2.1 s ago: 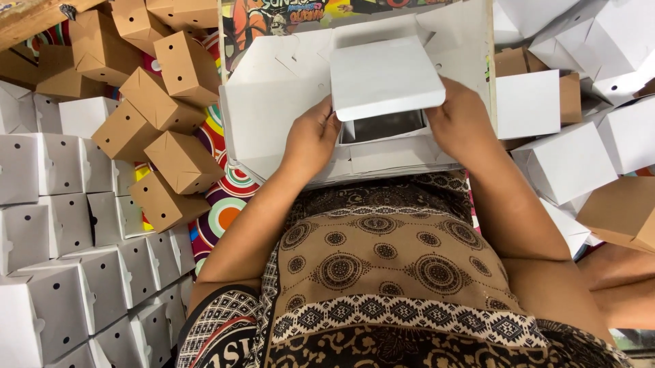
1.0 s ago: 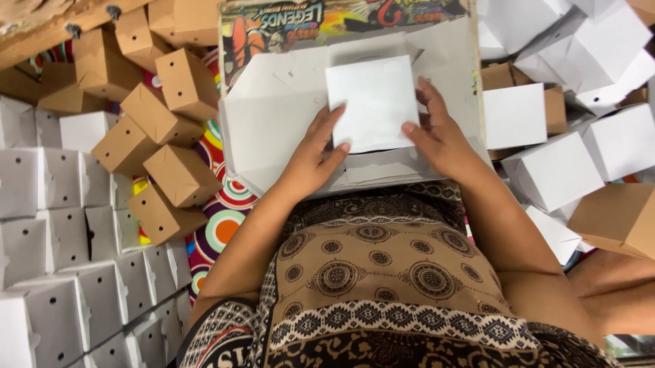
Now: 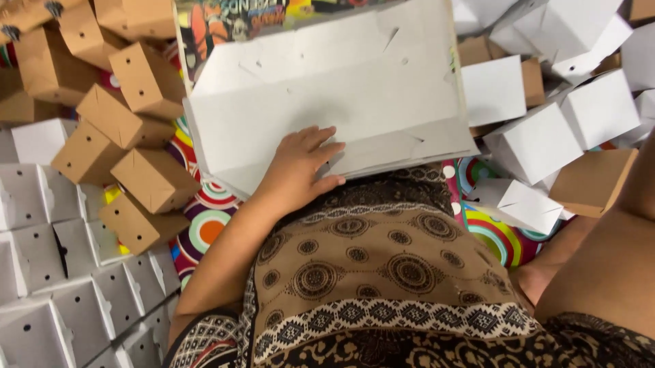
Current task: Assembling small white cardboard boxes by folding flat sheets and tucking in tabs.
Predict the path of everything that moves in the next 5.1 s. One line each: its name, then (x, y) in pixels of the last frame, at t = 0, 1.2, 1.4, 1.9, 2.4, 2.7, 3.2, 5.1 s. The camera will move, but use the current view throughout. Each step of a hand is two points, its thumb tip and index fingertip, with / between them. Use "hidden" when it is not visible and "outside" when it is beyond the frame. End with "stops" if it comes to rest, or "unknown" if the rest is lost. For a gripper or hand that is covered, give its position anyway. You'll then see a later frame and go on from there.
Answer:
white die-cut cardboard box blank: (322, 97) (327, 108) (327, 105) (340, 86) (332, 79) (329, 72) (276, 70) (367, 101)
left hand: (338, 182)/(340, 146) (360, 171)/(359, 148) (353, 161)/(360, 147) (330, 112)/(340, 113) (346, 121)/(356, 122) (338, 99)/(343, 92) (250, 84)/(237, 62) (340, 162)/(355, 154)
right hand: (549, 56)/(541, 27) (427, 163)/(421, 147) (433, 143)/(426, 136) (433, 106)/(435, 99) (390, 119)/(374, 117) (379, 96)/(371, 95) (345, 126)/(345, 115) (536, 59)/(540, 54)

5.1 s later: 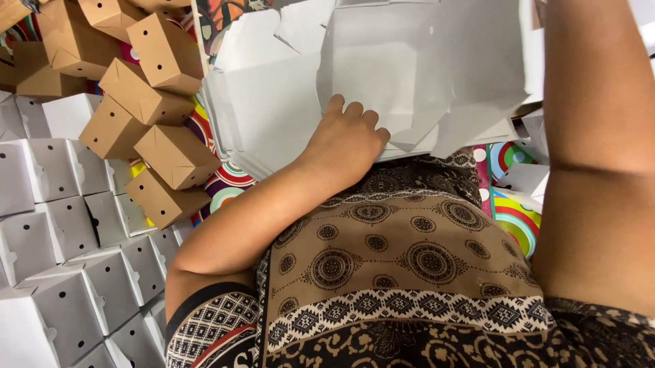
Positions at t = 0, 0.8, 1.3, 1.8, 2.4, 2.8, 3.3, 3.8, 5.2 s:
white die-cut cardboard box blank: (394, 77) (401, 66) (412, 54) (406, 44) (360, 40) (357, 7) (309, 13) (315, 52) (359, 81)
left hand: (360, 143)/(376, 134) (374, 148)/(374, 132) (366, 101)/(380, 100) (370, 76)/(369, 86) (377, 89)/(383, 77) (329, 11)/(343, 4) (292, 30)/(305, 38) (342, 57)/(353, 66) (408, 151)/(403, 142)
right hand: (582, 33)/(588, 28) (447, 89)/(446, 87) (478, 55)/(482, 56) (468, 51)/(484, 65) (407, 82)/(407, 65) (353, 73)/(371, 59) (428, 49)/(429, 58) (385, 52)/(384, 61) (410, 77)/(411, 78)

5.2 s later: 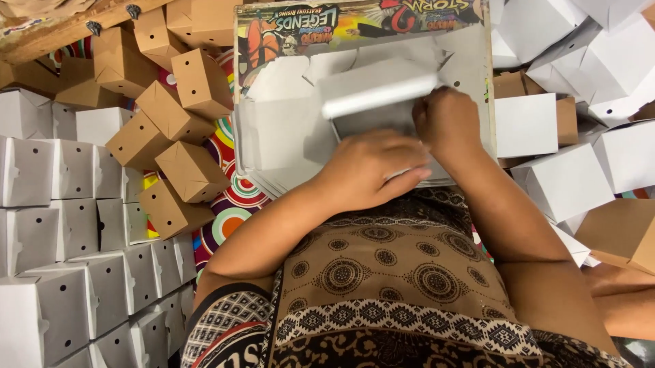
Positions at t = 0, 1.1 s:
white die-cut cardboard box blank: (381, 107) (370, 94)
left hand: (421, 167)/(416, 161) (324, 120)/(320, 93)
right hand: (425, 111)/(426, 112) (419, 107)/(408, 99)

